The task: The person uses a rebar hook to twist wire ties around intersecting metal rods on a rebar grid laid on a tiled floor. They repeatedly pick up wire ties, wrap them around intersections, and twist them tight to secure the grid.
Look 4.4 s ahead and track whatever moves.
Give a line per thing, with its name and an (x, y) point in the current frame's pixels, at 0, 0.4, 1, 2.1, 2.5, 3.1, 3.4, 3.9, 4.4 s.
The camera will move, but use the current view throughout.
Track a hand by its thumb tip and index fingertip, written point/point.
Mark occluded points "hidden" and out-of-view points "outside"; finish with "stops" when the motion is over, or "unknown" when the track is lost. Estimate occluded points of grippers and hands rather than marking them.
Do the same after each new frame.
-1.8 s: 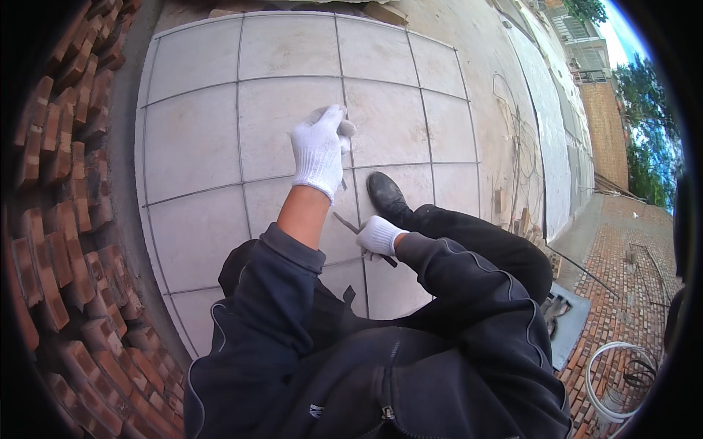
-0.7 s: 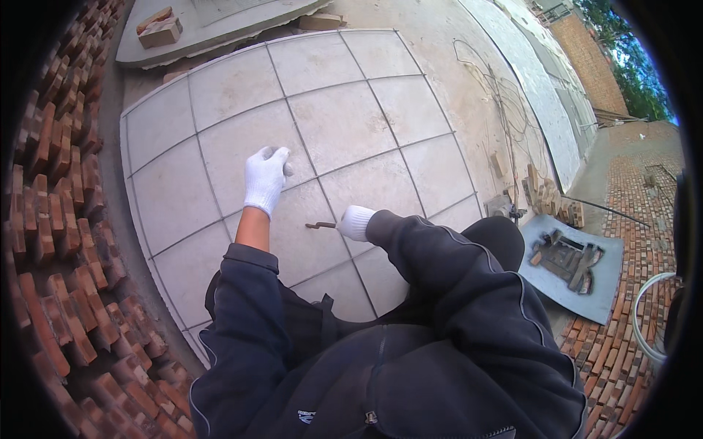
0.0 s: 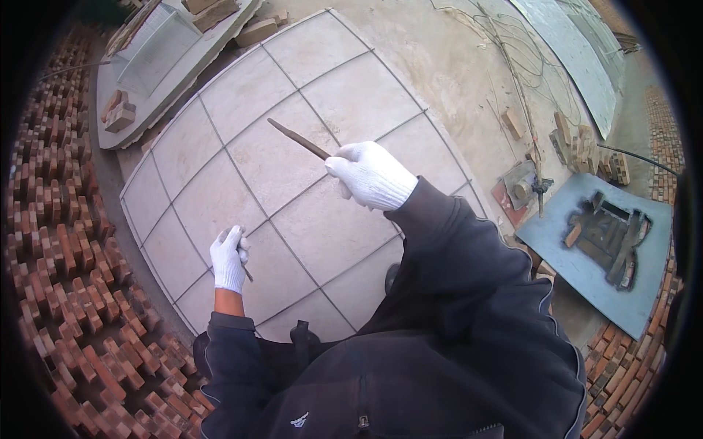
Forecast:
bent metal rebar hook: (323, 155) (405, 155) (408, 150) (394, 181) (390, 158) (383, 160) (384, 161) (384, 171) (384, 177)
bundle of wire ties: (244, 267) (260, 255) (318, 218) (335, 202) (336, 203) (337, 202) (337, 202) (338, 199) (328, 188)
left hand: (238, 224)/(243, 227) (253, 205)/(259, 209) (332, 177)/(335, 181) (356, 177)/(358, 180) (353, 176)/(354, 182) unknown
right hand: (335, 160)/(341, 175) (413, 154)/(417, 155) (423, 149)/(420, 153) (390, 192)/(398, 196) (390, 167)/(401, 171) (382, 163)/(392, 175) (385, 163)/(390, 176) (381, 173)/(390, 186) (379, 179)/(390, 185)

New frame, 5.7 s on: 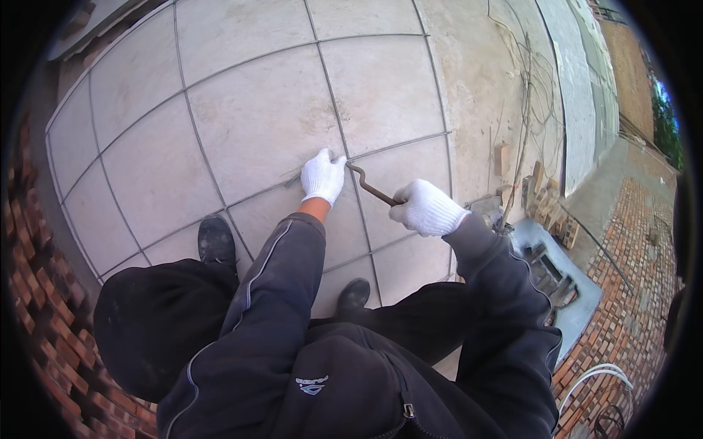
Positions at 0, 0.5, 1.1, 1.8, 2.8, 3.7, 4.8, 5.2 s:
bent metal rebar hook: (382, 196) (396, 187) (387, 191) (392, 188) (388, 175) (382, 147) (559, 202) (556, 289)
bundle of wire ties: (298, 177) (300, 180) (302, 183) (301, 179) (296, 182) (299, 175) (390, 146) (329, 101)
left hand: (344, 156)/(330, 158) (346, 158)/(334, 159) (347, 158)/(337, 161) (345, 156)/(336, 157) (344, 157)/(335, 159) (335, 155)/(330, 158) (396, 82)/(414, 107) (398, 66)/(369, 62)
right hand: (399, 212)/(400, 216) (413, 214)/(420, 217) (406, 210)/(402, 216) (407, 202)/(413, 202) (397, 181)/(404, 196) (388, 158)/(389, 168) (548, 211)/(526, 206) (550, 303)/(537, 295)

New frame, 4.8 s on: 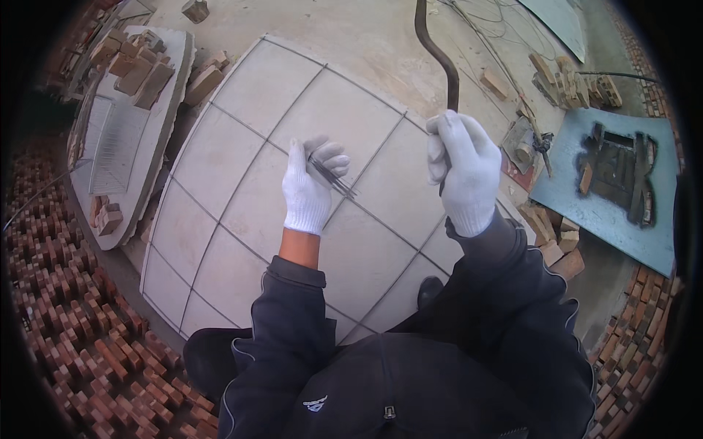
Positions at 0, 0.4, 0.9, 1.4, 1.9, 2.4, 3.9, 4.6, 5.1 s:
bent metal rebar hook: (453, 93) (557, 168) (539, 331) (505, 387) (467, 361) (465, 332) (461, 342) (442, 355) (432, 385)
bundle of wire ties: (330, 176) (295, 172) (272, 170) hidden hidden hidden (466, 211) (470, 207) (480, 266)
left hand: (293, 141)/(324, 138) (299, 121)/(285, 135) (294, 199)/(284, 190) (287, 183)/(280, 175) (284, 184)/(276, 175) (287, 224)/(277, 230) (454, 243)/(456, 231) (449, 230)/(455, 221) (455, 228)/(460, 216)
right hand: (445, 113)/(429, 130) (557, 189)/(545, 191) (535, 342)/(525, 345) (501, 400)/(502, 402) (466, 370)/(465, 371) (474, 336)/(473, 333) (459, 351)/(453, 353) (442, 357)/(426, 358) (430, 389)/(419, 377)

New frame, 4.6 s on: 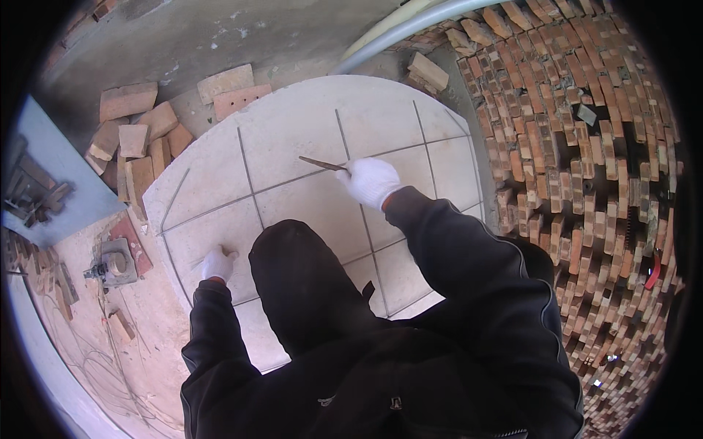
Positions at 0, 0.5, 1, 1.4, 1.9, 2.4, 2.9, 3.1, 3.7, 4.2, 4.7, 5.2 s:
bent metal rebar hook: (337, 168) (383, 180) (440, 124) (405, 199) (412, 193) (416, 190) (416, 176) (433, 168) (428, 182) (427, 173) (432, 178) (429, 169)
bundle of wire ties: (202, 260) (234, 244) (308, 207) (397, 207) (397, 211) (393, 218) (387, 223) (390, 224) (401, 228) (409, 218) (422, 223) (411, 223)
thin wire tie: hidden hidden hidden hidden hidden hidden (405, 187) (407, 190) (415, 199) (406, 197) (423, 217) (412, 199)
left hand: (235, 253)/(222, 251) (228, 252)/(214, 252) (281, 168)/(304, 179) (377, 197)/(388, 185) (368, 196)/(386, 179) (385, 198)/(378, 187) (378, 204)/(369, 194) (342, 201)/(334, 192) (408, 211)/(410, 210) (399, 204)/(406, 210) (404, 212)/(413, 222) (407, 209)/(411, 213)
right hand: (340, 173)/(354, 180) (391, 188)/(385, 202) (432, 140)/(425, 150) (401, 213)/(395, 209) (402, 210)/(397, 211) (403, 206)/(397, 205) (409, 189)/(407, 197) (424, 177)/(428, 188) (416, 183)/(421, 195) (421, 188)/(406, 185) (424, 199)/(413, 198) (417, 184)/(412, 188)

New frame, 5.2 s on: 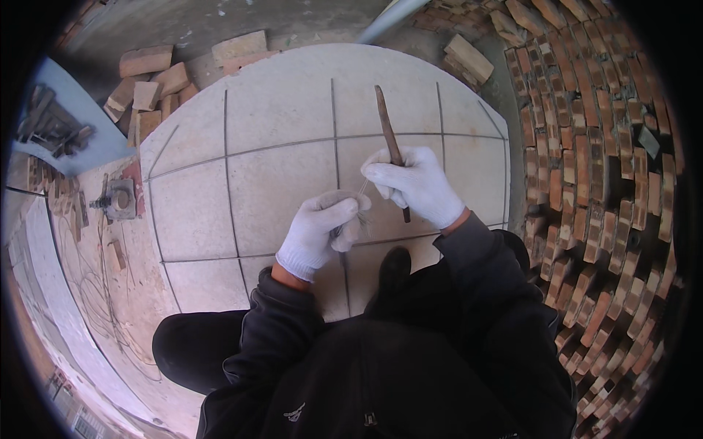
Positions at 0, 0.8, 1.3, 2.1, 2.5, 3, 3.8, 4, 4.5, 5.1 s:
bent metal rebar hook: (394, 151) (386, 157) (377, 163) (337, 197) (337, 200) (340, 202) (341, 204) (340, 204) (374, 171) (371, 168)
bundle of wire ties: (357, 218) (346, 222) hidden hidden (289, 173) (283, 169) (290, 164) stops
thin wire tie: (364, 188) (362, 181) hidden hidden hidden hidden hidden hidden (333, 143) (334, 140)
left hand: (351, 199)/(364, 206) (353, 197)/(356, 200) (311, 171)/(311, 175) (313, 152)/(311, 157) (319, 151)/(315, 156) (318, 150)/(317, 155) (322, 147)/(318, 151) (323, 147)/(322, 153) stops
right hand: (370, 168)/(367, 173) (368, 167)/(370, 169) (366, 170)/(375, 183) (339, 206)/(347, 210) (334, 206)/(343, 210) (342, 212)/(352, 213) (339, 214)/(348, 215) (339, 214)/(347, 215) (366, 174)/(372, 182) (358, 140)/(359, 156)

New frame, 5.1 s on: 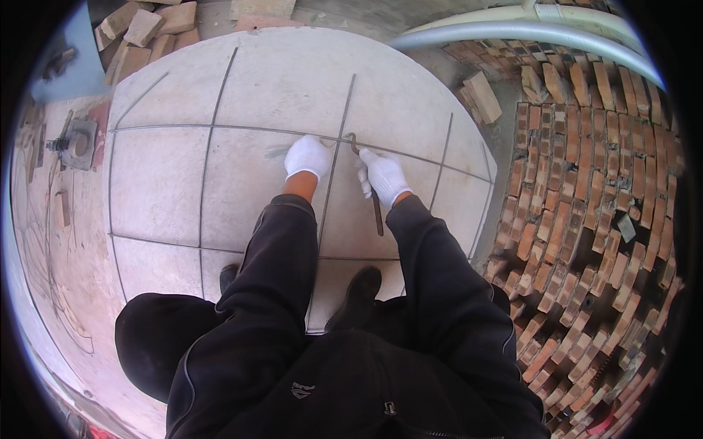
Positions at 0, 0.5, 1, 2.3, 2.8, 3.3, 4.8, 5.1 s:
bent metal rebar hook: (369, 182) (368, 188) (370, 187) (386, 166) (381, 175) (370, 173) (443, 156) (408, 156)
bundle of wire ties: (279, 151) (283, 149) (288, 139) (291, 142) (291, 142) (293, 140) hidden (329, 157)
thin wire tie: (333, 139) (337, 139) (338, 140) (347, 142) (349, 143) (350, 143) (342, 141) hidden
left hand: (321, 148)/(318, 150) (331, 143)/(327, 144) (335, 140)/(329, 140) (338, 137)/(330, 137) (338, 137)/(331, 137) (338, 136)/(333, 136) (316, 105)/(317, 121) (291, 89)/(356, 112)
right hand: (364, 149)/(360, 166) (362, 154)/(353, 170) (357, 155)/(357, 173) (396, 177)/(404, 180) (392, 189)/(389, 202) (375, 178)/(367, 189) (428, 175)/(425, 173) (383, 178)/(381, 170)

